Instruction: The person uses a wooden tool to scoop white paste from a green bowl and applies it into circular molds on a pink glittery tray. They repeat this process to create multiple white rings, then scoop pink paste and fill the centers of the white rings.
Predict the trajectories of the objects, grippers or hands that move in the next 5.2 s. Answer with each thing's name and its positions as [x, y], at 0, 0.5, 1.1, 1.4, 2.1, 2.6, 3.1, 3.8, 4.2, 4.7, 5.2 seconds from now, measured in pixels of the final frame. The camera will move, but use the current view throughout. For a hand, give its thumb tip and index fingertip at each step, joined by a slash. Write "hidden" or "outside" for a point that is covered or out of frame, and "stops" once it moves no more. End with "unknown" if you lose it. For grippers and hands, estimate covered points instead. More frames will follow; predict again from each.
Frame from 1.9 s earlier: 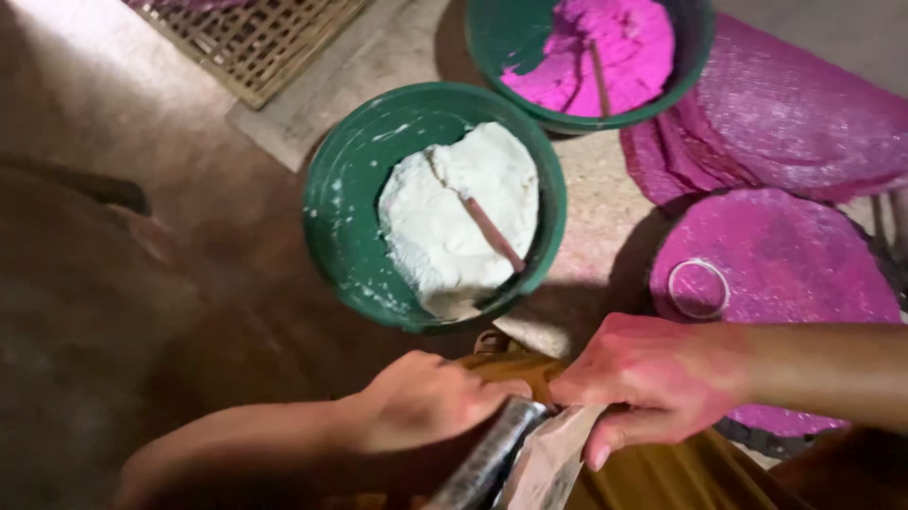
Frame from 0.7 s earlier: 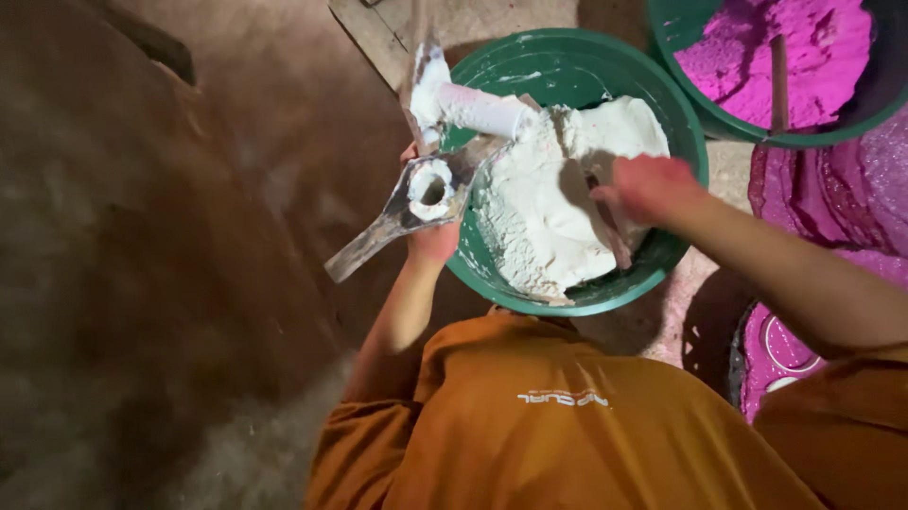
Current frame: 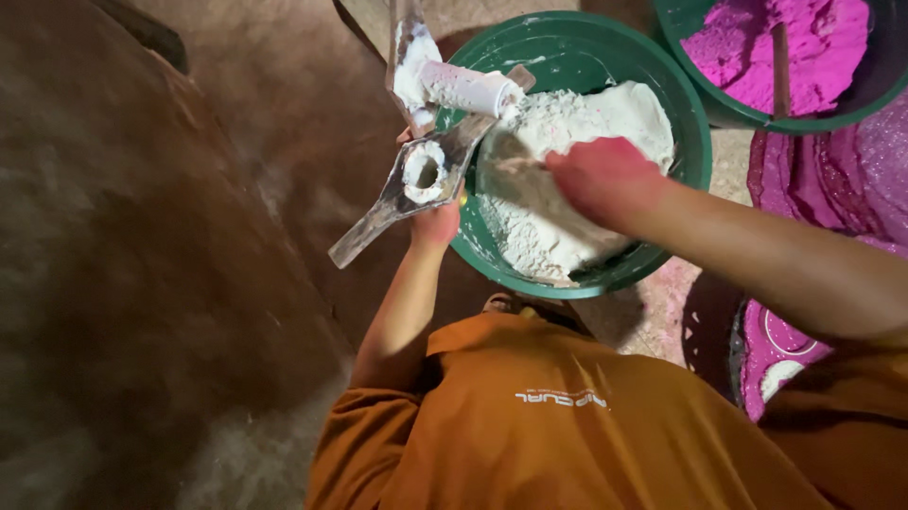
wooden press barrel with brass nozzle: [424, 173] [423, 166] [571, 189] [611, 205] [635, 193] [662, 164] [661, 169] [607, 209] [624, 218] [574, 125] [797, 361]
wooden press plunger: [430, 81] [424, 72] [649, 104] [715, 143] [735, 121] [751, 73] [760, 89] [716, 142] [729, 153] [629, 24] outside
wooden spatula with white paste: [536, 166] [606, 195] [709, 238] [789, 206] [784, 260] [692, 277] [762, 268] [771, 262] [697, 260] [617, 255] [570, 266]
left hand: [461, 171]/[444, 149] [460, 168]/[453, 162] [592, 188]/[581, 129] [650, 225]/[652, 174] [652, 201]/[659, 159] [679, 179]/[689, 119] [682, 167]/[699, 109] [640, 228]/[653, 172] [638, 231]/[652, 178] [591, 127]/[560, 61] [785, 427]/[818, 399]
right hand: [564, 177]/[567, 180] [561, 240]/[559, 243] [780, 278]/[741, 251] [832, 242]/[807, 215] [856, 319]/[846, 299] [718, 326]/[715, 277] [789, 296]/[770, 263] [893, 327]/[870, 285] [773, 313]/[763, 297] [644, 292]/[634, 280] outside

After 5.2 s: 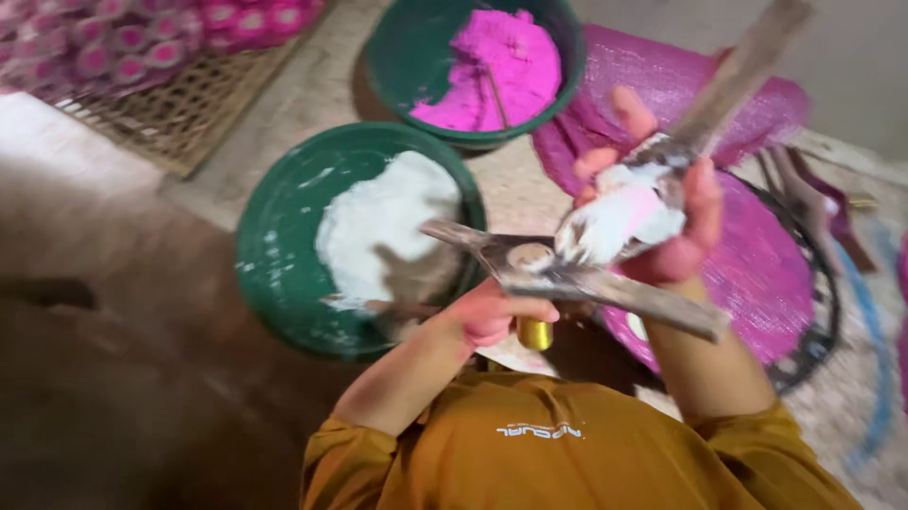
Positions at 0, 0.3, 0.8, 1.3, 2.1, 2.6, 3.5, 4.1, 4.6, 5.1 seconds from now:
wooden press barrel with brass nozzle: [532, 269] [622, 313] [668, 303] [785, 269] [673, 284] [628, 264] [643, 271] [659, 245] [681, 259] [683, 248]
wooden press plunger: [653, 191] [774, 344] [749, 329] [871, 316] [720, 259] [655, 241] [671, 246] [705, 246] [724, 234] [719, 232]
thin white ring mold: [617, 266] [617, 266] [617, 266] [615, 260] [625, 262] [632, 264] [632, 264] [608, 282] [631, 274] [631, 274]
left hand: [552, 319]/[566, 284] [642, 343]/[638, 314] [693, 345]/[730, 320] [598, 297]/[613, 282] [617, 192]/[634, 168] [553, 181]/[572, 176] [583, 180]/[596, 177] [607, 232]/[620, 246] [631, 130]/[659, 150] [638, 131]/[651, 155]
right hand: [714, 175]/[629, 104] [769, 369]/[783, 325] [775, 385]/[754, 304] [808, 376]/[764, 326] [769, 299]/[729, 339] [696, 266]/[681, 323] [705, 266]/[703, 321] [733, 285]/[703, 291] [751, 260]/[721, 298] [737, 258]/[753, 310]

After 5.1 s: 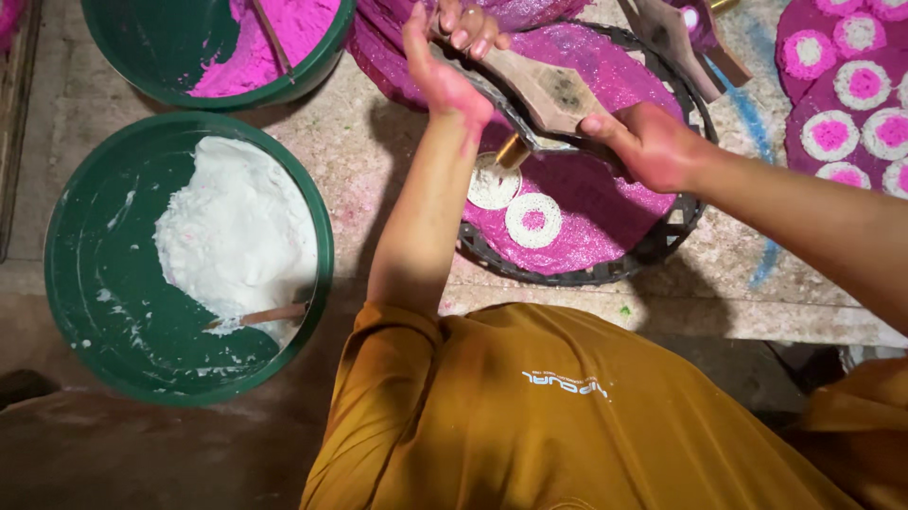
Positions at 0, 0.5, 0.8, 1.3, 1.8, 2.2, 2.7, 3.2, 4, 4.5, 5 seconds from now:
wooden press barrel with brass nozzle: [528, 130] [512, 125] [465, 206] [423, 479] [273, 290] [445, 267] [421, 278] [276, 276] [244, 280] [233, 248] [186, 303]
wooden press plunger: [558, 96] [535, 102] [499, 138] [478, 490] [546, 353] [555, 204] [516, 213] [304, 164] [218, 176] [206, 148] [139, 188]
thin white ring mold: [492, 180] [492, 180] [492, 180] [492, 180] [492, 180] [492, 180] [492, 180] [492, 180] [533, 107] stops
small piped white dough round: [492, 183] [492, 183] [492, 183] [492, 183] [492, 183] [492, 183] [492, 183] [492, 183] [492, 183] [454, 142] [131, 268]
left hand: [419, 5]/[448, 32] [406, 6]/[438, 29] [440, 130]/[492, 109] [431, 449]/[455, 397] [367, 338]/[401, 317] [466, 310]/[476, 288] [442, 316]/[454, 289] [326, 283]/[326, 274] [287, 283]/[276, 241] [270, 239]/[254, 219] [211, 251]/[152, 233]
right hand: [585, 120]/[626, 164] [558, 127]/[568, 129] [588, 217]/[608, 170] [529, 475]/[518, 409] [601, 323]/[615, 287] [592, 201]/[592, 155] [556, 283]/[533, 290] [390, 147]/[344, 136] [510, 155]/[537, 81] [459, 156]/[457, 125] [256, 260]/[183, 276]

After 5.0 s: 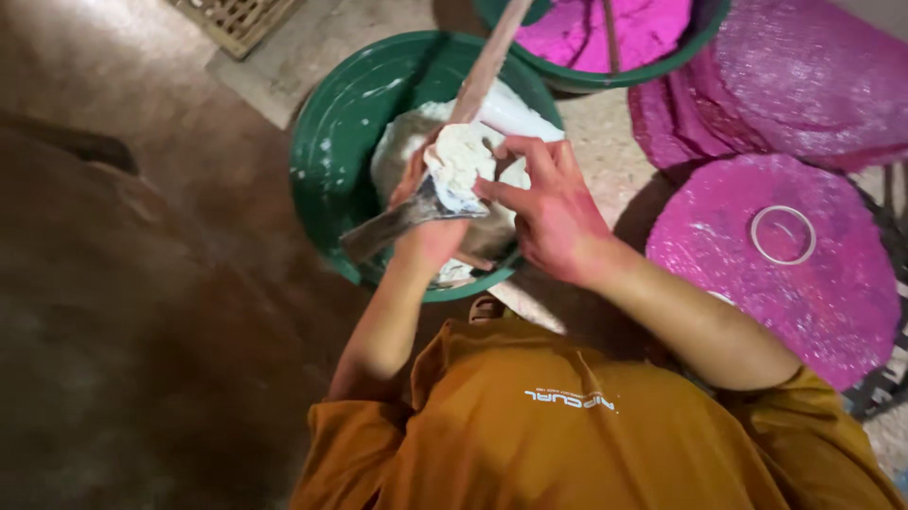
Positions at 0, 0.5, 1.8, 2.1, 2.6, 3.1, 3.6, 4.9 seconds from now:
wooden press barrel with brass nozzle: [433, 201] [326, 215] [413, 133] [447, 169] [454, 168] [416, 201] [405, 206] [399, 115]
wooden press plunger: [480, 96] [325, 109] [415, 23] [481, 35] [508, 76] [476, 116] [475, 105] [402, 28]
wooden spatula with white paste: [471, 261] [435, 218] [493, 202] [542, 155] [530, 146] [511, 180] [498, 175] [480, 196]
small piped white dough round: [463, 156] [328, 179] hidden hidden hidden hidden hidden hidden
left hand: [481, 176]/[456, 134] [358, 184]/[316, 160] [430, 116]/[360, 51] [423, 124]/[417, 60] [480, 162]/[453, 103] [454, 199]/[449, 156] [443, 196]/[434, 143] [441, 113]/[385, 57]
right hand: [528, 211]/[480, 186] [426, 238]/[425, 216] [525, 221]/[504, 191] [575, 168]/[552, 151] [530, 158]/[514, 159] [603, 184]/[554, 158] [595, 197]/[579, 179] [498, 219]/[476, 177]

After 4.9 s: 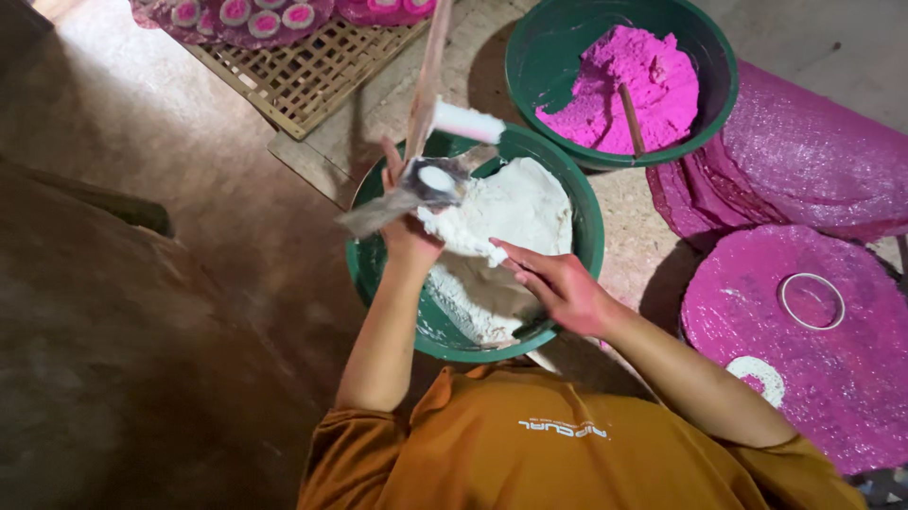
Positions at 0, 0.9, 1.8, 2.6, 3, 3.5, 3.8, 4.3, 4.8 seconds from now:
wooden press barrel with brass nozzle: [430, 184] [608, 330] outside outside [775, 393] [763, 324] [762, 334] [736, 296] [858, 367]
wooden press plunger: [437, 116] [824, 316] outside outside [848, 395] [805, 313] [798, 322] [776, 302] outside
wooden spatula with white paste: [497, 256] [451, 262] stops
thin white ring mold: [812, 300] hidden [832, 323] [729, 328] [768, 325] [768, 325] [768, 325] [768, 325] [750, 321]
left hand: [466, 184]/[421, 138] [620, 368]/[642, 318] [818, 354]/[839, 316] [702, 314]/[700, 299] [757, 250]/[833, 258] [699, 214]/[722, 217] [700, 225]/[712, 230] [696, 196]/[710, 207] [732, 319]/[751, 265]
right hand: [515, 276]/[495, 239] [876, 325]/[882, 217] outside outside [859, 446]/[780, 447] [846, 351]/[802, 397] [837, 352]/[822, 413] [810, 338]/[785, 365] outside/[891, 448]

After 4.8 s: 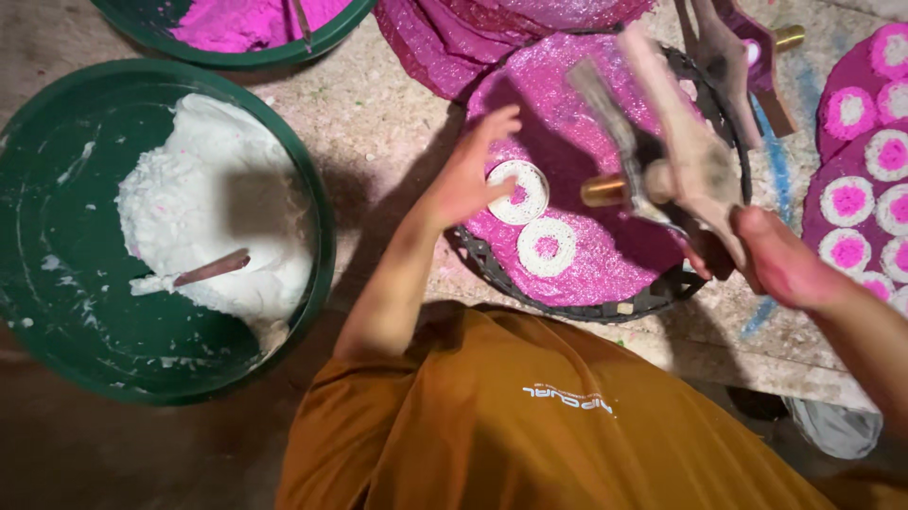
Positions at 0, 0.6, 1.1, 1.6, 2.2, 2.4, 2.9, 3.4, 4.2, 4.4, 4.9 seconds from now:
wooden press barrel with brass nozzle: [638, 177] [760, 208] [765, 223] [743, 210] [557, 195] [525, 181] [532, 168] [530, 190] [746, 191] [738, 188] [537, 445]
wooden press plunger: [698, 167] [833, 228] [838, 242] [811, 232] [590, 160] [551, 154] [560, 146] [563, 171] [799, 192] [790, 188] [606, 495]
thin white ring mold: [516, 191] [536, 141] [537, 159] [530, 180] [524, 189] [522, 192] [522, 192] [531, 177] [547, 153] [564, 130] [563, 210]
round woven tray with pink mat: [596, 173] [596, 173] [623, 174] [618, 168] stops
left hand: [518, 181]/[514, 108] [521, 178]/[514, 90] [504, 199]/[464, 150] [517, 221]/[523, 212] [436, 84]/[481, 96] [411, 82]/[449, 100] [433, 70]/[458, 93] [441, 97]/[467, 117] [542, 192]/[542, 102] [582, 185]/[594, 55] [517, 484]/[592, 427]
right hand: [752, 205]/[685, 240] [854, 293]/[723, 258] [848, 306]/[725, 271] [829, 294]/[707, 258] [630, 183]/[624, 237] [594, 175]/[600, 205] [592, 164]/[605, 179] [604, 178]/[620, 213] [822, 255]/[729, 246] [772, 253]/[720, 256] [663, 503]/[651, 393]

